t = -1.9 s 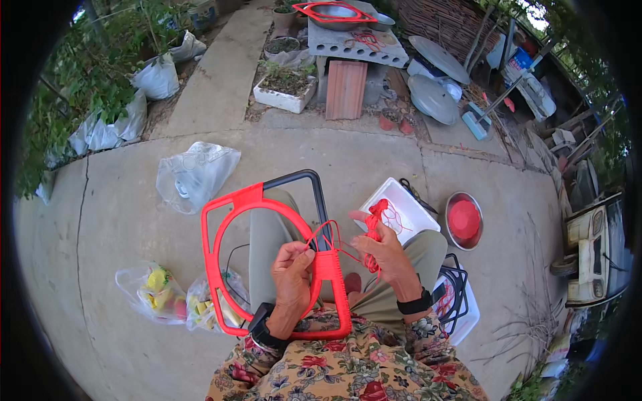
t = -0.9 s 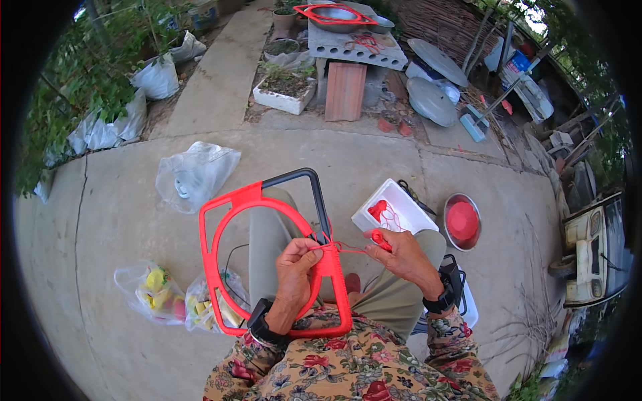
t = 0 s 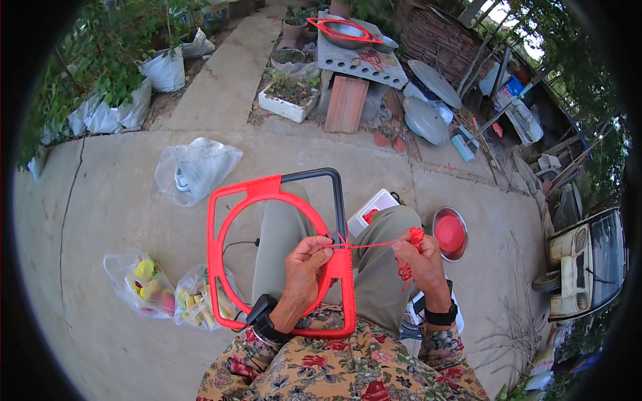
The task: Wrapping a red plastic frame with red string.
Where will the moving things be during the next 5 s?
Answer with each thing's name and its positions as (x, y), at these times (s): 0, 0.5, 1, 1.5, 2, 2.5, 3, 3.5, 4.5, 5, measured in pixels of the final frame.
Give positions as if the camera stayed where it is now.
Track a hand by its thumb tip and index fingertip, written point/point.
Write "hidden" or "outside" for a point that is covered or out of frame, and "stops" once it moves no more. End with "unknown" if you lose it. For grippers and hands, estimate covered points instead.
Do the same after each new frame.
red and black plastic frame: (279, 254) (287, 257) (291, 253) (299, 250) (294, 236) (302, 234) (308, 236) (312, 240) (297, 250) (292, 250)
bundle of red string: (410, 250) (423, 258) (427, 253) (423, 257) (344, 331) (312, 338) (344, 326) (449, 260) (429, 259) (426, 249)
left hand: (329, 249)/(328, 243) (326, 253)/(324, 247) (345, 266)/(351, 258) (346, 270)/(352, 262) (340, 281)/(345, 268) (349, 276)/(350, 268) (345, 265)/(353, 261) (354, 257)/(355, 262) (352, 249)/(350, 253) (342, 239)/(345, 246)
right hand: (394, 244)/(397, 252) (408, 248)/(411, 262) (415, 246)/(422, 263) (402, 262)/(405, 271) (331, 347)/(338, 332) (312, 349)/(312, 330) (330, 340)/(340, 326) (431, 261)/(430, 273) (411, 257)/(419, 268) (419, 240)/(416, 246)

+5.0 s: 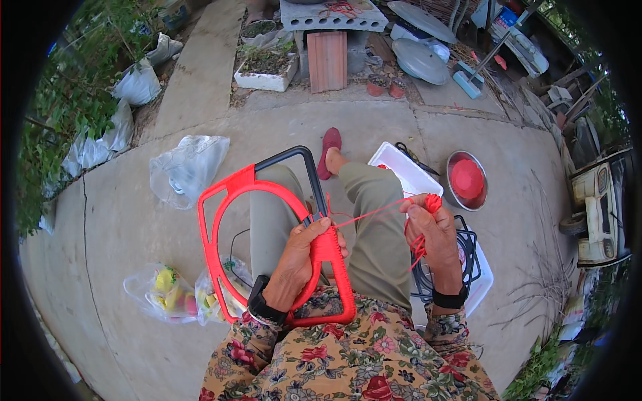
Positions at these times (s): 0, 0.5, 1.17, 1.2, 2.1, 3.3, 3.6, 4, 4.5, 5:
bundle of red string: (425, 219) (494, 209) (357, 205) (336, 211) (324, 225) (316, 237) (312, 238) (340, 215) (315, 223) (288, 233)
left hand: (326, 219)/(333, 225) (303, 231)/(309, 233) (302, 233)/(301, 228) (302, 233)/(301, 227) (295, 230)/(300, 225) (284, 234)/(293, 228) (296, 238)/(302, 227) (302, 233)/(307, 226) (299, 232)/(301, 228) (287, 234)/(287, 230)
right hand: (416, 209)/(414, 216) (516, 186)/(507, 188) (374, 205)/(367, 173) (340, 222)/(330, 184) (337, 234)/(324, 201) (363, 206)/(361, 188) (322, 241)/(322, 227) (337, 214)/(335, 211) (328, 221)/(324, 207) (342, 220)/(339, 227)

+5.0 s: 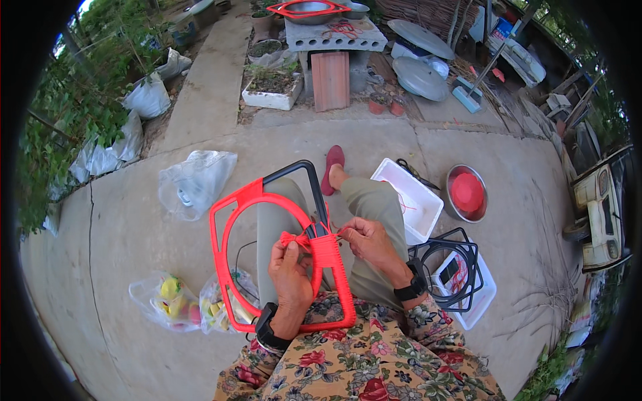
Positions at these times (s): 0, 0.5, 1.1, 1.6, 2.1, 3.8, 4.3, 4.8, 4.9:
bundle of red string: (293, 241) (299, 236) (299, 243) (360, 233) (447, 224) (376, 260) (376, 270) (362, 248) (362, 254)
left hand: (292, 242)/(292, 238) (299, 243)/(296, 234) (301, 247)/(298, 234) (293, 242)/(301, 240) (304, 239)/(309, 235) (330, 236)/(339, 238) (329, 243)/(334, 243) (312, 246)/(320, 248) (313, 249)/(322, 250)
right hand: (344, 229)/(342, 236) (371, 209)/(349, 202) (302, 244)/(292, 230) (384, 197)/(368, 184) (462, 192)/(460, 172) (367, 233)/(380, 247) (365, 244)/(370, 256) (341, 244)/(341, 247) (341, 249)/(344, 256)

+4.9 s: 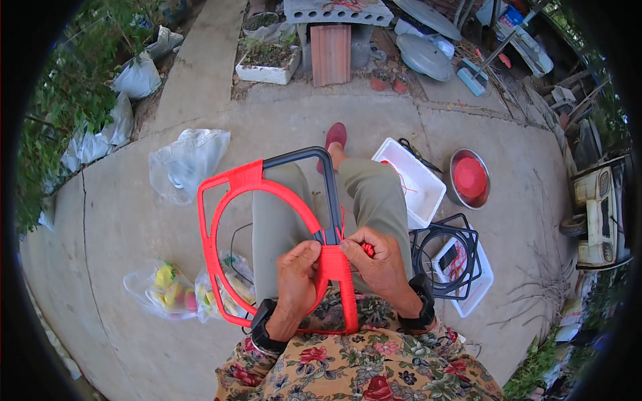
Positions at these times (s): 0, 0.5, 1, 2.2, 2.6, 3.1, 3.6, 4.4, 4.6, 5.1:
red and black plastic frame: (274, 242) (272, 242) (280, 243) (138, 254) (98, 253) (303, 220) (302, 228) (298, 228) (298, 226) (303, 220)
bundle of red string: (367, 250) (374, 267) (352, 258) (122, 244) (132, 269) (284, 244) stops
left hand: (313, 242)/(323, 243) (321, 253)/(330, 251) (290, 223)/(306, 223) (116, 271)/(125, 285) (98, 296)/(104, 290) (228, 250)/(260, 239) (248, 265)/(253, 251) (236, 269)/(245, 257) (247, 274)/(248, 260) (245, 270)/(245, 261)
right hand: (345, 244)/(347, 251) (353, 257)/(353, 262) (333, 242)/(321, 235) (107, 269)/(108, 255) (71, 240)/(88, 228) (254, 208)/(257, 217) (256, 212)/(262, 220) (254, 237)/(261, 243) stops

